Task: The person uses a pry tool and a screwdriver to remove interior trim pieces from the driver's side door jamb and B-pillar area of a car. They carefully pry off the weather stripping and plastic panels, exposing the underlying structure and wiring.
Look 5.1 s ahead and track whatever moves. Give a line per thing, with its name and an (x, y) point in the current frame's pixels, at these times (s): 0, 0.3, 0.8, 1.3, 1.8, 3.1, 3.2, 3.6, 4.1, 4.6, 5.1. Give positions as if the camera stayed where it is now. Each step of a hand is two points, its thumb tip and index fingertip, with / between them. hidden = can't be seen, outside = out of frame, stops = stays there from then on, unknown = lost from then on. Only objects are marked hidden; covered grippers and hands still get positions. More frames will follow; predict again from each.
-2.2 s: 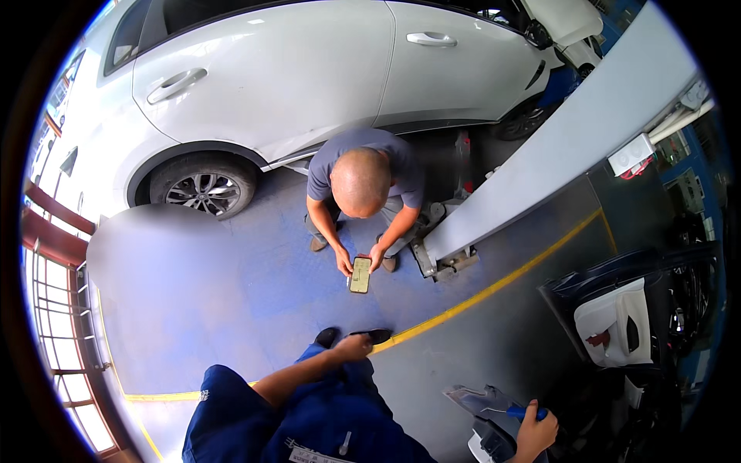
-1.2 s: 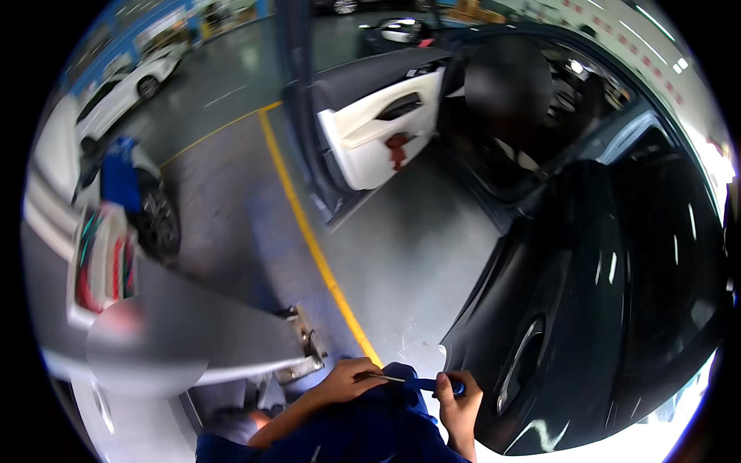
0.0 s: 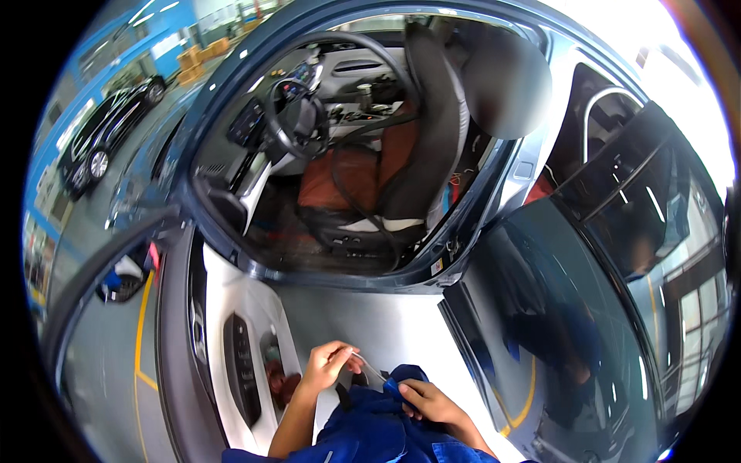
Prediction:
blue-handled pry tool: (388, 382) (410, 303) (448, 215) (451, 206) (455, 206) (454, 206) (453, 202) (459, 204) (459, 200) (459, 198) (453, 194)
left hand: (349, 349)/(357, 352) (395, 260)/(401, 263) (459, 190)/(462, 175) (473, 197)/(484, 178) (475, 194)/(484, 178) (473, 192)/(485, 180) (473, 192)/(486, 180) (474, 195)/(486, 180) stops
right hand: (400, 387)/(395, 395) (412, 313)/(406, 304) (441, 214)/(451, 212) (443, 203)/(457, 206) (448, 203)/(459, 204) (449, 201)/(460, 206) (448, 198)/(459, 202) (450, 203)/(464, 205) (452, 196)/(469, 199) (450, 197)/(469, 199) (445, 191)/(461, 198)

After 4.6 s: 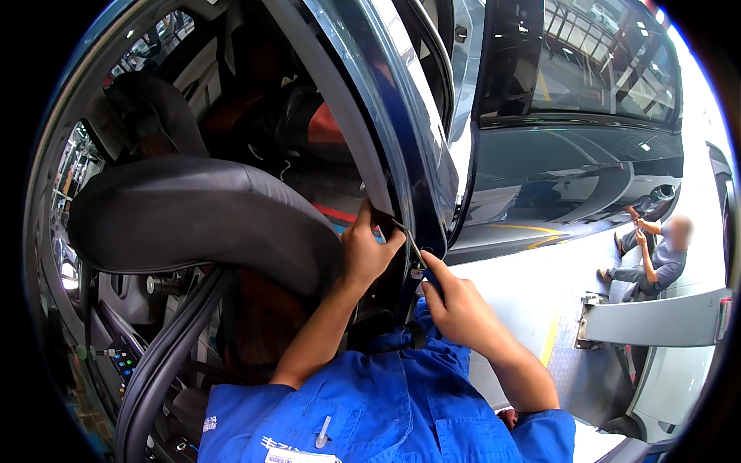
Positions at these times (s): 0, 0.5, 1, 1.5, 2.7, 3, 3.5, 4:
blue-handled pry tool: (425, 270) (414, 276) (392, 282) (417, 270) (374, 276) (408, 274) (364, 276) (336, 265)
right hand: (424, 286)/(426, 251) (411, 291)/(418, 261) (383, 301)/(400, 267) (412, 284)/(410, 257) (357, 289)/(382, 260) (398, 286)/(401, 255) (342, 284)/(379, 250) (320, 256)/(351, 242)

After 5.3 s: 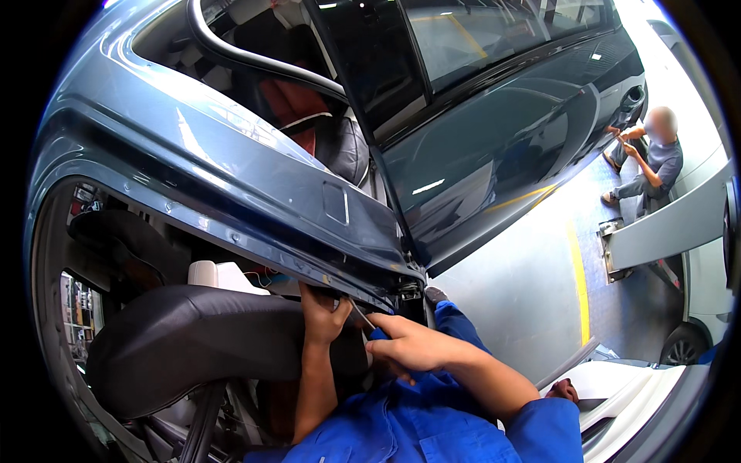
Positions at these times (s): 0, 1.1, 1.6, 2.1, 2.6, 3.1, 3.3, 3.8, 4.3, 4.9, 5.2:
blue-handled pry tool: (375, 331) (342, 341) (335, 342) (360, 334) (446, 380) (589, 309) (635, 277) (666, 233) (675, 158) (622, 84) (593, 66)
left hand: (349, 297)/(311, 260) (352, 287)/(312, 255) (355, 289)/(312, 255) (352, 290)/(315, 256) (353, 292)/(320, 262) (318, 292)/(286, 280) (349, 296)/(332, 297) (622, 212)/(619, 212) (657, 134)/(654, 130) (617, 88)/(611, 87) (599, 73)/(590, 73)
right hand: (369, 345)/(358, 331) (326, 349)/(328, 329) (317, 349)/(323, 326) (349, 342)/(344, 329) (439, 395)/(428, 379) (590, 317)/(576, 303) (635, 280)/(626, 269) (664, 229)/(659, 229) (673, 155)/(671, 156) (625, 86)/(620, 84) (599, 67)/(593, 67)

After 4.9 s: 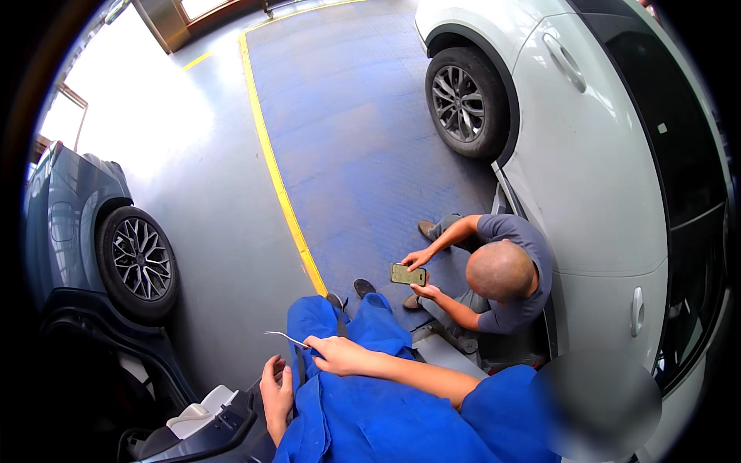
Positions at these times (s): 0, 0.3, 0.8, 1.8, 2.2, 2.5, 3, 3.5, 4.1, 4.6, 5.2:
blue-handled pry tool: (308, 347) (259, 284) (202, 234) (110, 377) (99, 411) (115, 449) outside outside hidden outside outside
left hand: (288, 369)/(280, 357) (254, 330)/(246, 320) (187, 321)/(186, 324) (113, 407)/(114, 411) (127, 443)/(138, 458) outside outside outside outside outside outside
right hand: (315, 355)/(307, 341) (268, 292)/(264, 282) (205, 235)/(204, 227) (127, 356)/(128, 355) (102, 411)/(103, 412) (114, 447)/(116, 450) (125, 462)/outside outside unknown

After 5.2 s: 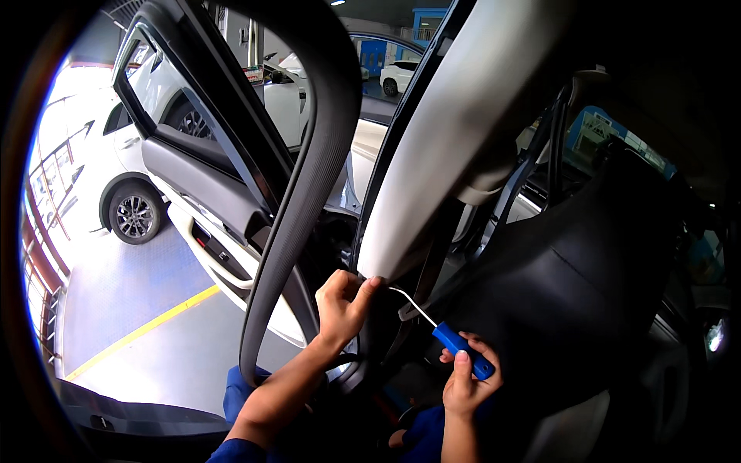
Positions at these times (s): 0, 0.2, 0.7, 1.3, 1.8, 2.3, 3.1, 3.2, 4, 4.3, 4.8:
blue-handled pry tool: (440, 330) (444, 331) (446, 333) (445, 335) (447, 333) (442, 319) (385, 261) (383, 259) (361, 279) (354, 245) (379, 295)
left hand: (375, 279)/(357, 288) (377, 279)/(360, 286) (368, 277)/(367, 283) (376, 275)/(375, 276) (380, 272)/(379, 275) (376, 276)/(372, 279) (395, 293)/(367, 276) (395, 293)/(367, 276) (399, 290)/(372, 274) (402, 292)/(376, 276) (391, 288)/(379, 280)
right hand: (460, 352)/(470, 339) (462, 353)/(472, 339) (459, 357)/(469, 344) (460, 360)/(472, 345) (455, 359)/(468, 346) (464, 340)/(480, 331) (374, 239)/(387, 233) (373, 236)/(388, 230) (361, 235)/(360, 230) (338, 210)/(332, 207) (400, 277)/(418, 264)

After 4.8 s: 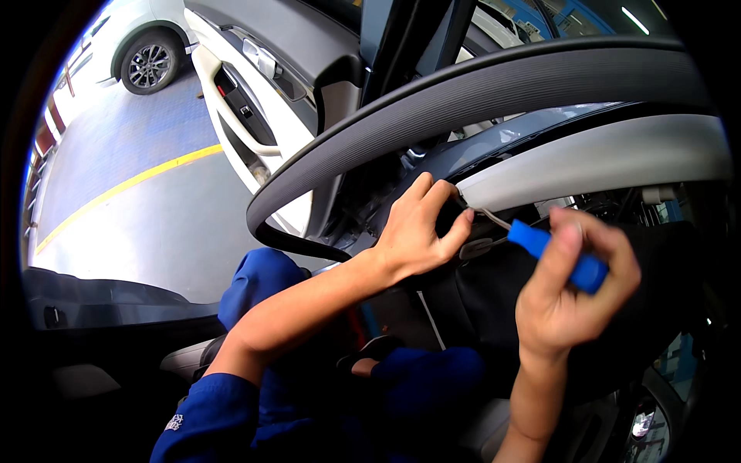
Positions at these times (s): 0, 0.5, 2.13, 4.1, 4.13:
blue-handled pry tool: (518, 233) (489, 287) hidden hidden hidden
left hand: (465, 215)/(451, 200) (459, 200)/(450, 199) unknown
right hand: (560, 226)/(591, 224) (488, 318)/(501, 307) outside (459, 283)/(472, 270) (458, 279)/(471, 266)

